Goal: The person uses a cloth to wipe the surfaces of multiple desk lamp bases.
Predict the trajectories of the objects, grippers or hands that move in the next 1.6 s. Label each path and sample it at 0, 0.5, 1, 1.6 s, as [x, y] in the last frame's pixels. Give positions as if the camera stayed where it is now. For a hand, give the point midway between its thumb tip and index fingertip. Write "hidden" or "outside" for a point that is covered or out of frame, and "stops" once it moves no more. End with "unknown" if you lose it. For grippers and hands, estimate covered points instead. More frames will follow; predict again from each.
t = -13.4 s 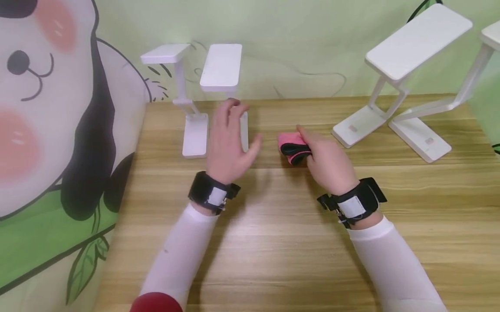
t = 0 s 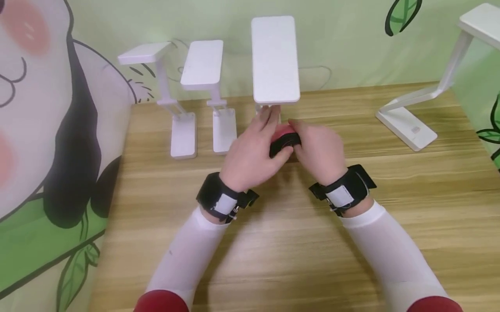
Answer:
left hand: [277, 127] [271, 132] [263, 124] [265, 130]
right hand: [287, 134] [278, 143] [301, 124] [415, 101]

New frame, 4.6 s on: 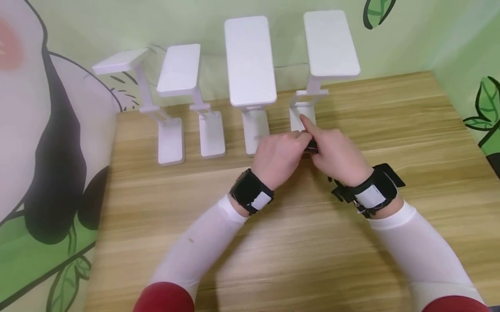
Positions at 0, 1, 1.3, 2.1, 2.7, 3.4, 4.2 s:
pink cloth with black trim: [311, 146] [309, 140] [304, 136] [306, 140] [309, 121] [305, 138] [307, 144]
left hand: [297, 144] [305, 99] [301, 101] stops
right hand: [299, 134] [297, 146] [295, 140] [295, 144] [292, 130] [296, 142] [299, 150]

